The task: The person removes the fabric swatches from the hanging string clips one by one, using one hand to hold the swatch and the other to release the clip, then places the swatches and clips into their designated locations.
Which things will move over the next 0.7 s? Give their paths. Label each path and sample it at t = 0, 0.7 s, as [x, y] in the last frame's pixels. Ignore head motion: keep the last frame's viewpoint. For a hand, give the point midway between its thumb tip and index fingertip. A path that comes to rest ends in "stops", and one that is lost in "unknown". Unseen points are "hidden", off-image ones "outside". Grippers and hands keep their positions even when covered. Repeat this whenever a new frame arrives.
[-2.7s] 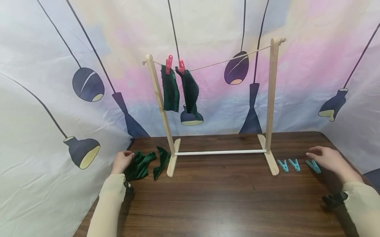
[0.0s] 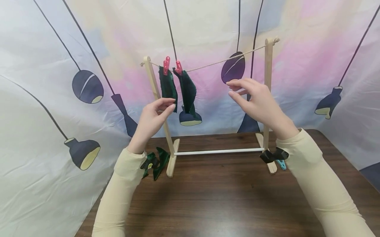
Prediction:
left hand: [170, 104] [177, 92]
right hand: [225, 89] [204, 80]

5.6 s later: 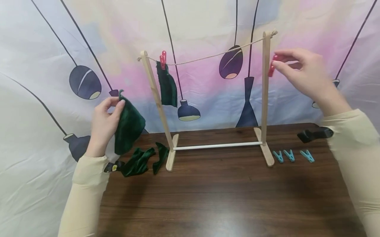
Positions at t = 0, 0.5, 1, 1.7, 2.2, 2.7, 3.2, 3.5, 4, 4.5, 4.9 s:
dark green fabric swatch: hidden [108, 145] [103, 161] [108, 181] [111, 190] [119, 191] [122, 193] stops
red clothespin: hidden [313, 85] [325, 112] [321, 144] [315, 164] [306, 172] [302, 174] stops

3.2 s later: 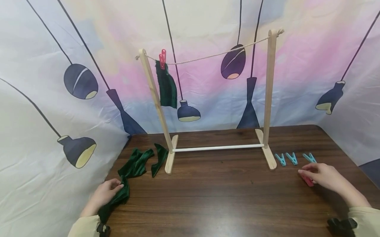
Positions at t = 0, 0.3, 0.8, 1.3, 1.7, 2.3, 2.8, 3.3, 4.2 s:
left hand: [117, 186] [117, 189] [117, 190] [117, 189] [117, 189] [113, 179] [113, 157] [116, 133] [131, 101]
right hand: [299, 170] [297, 171] [296, 172] [295, 172] [295, 172] [300, 160] [303, 135] [301, 109] [264, 83]

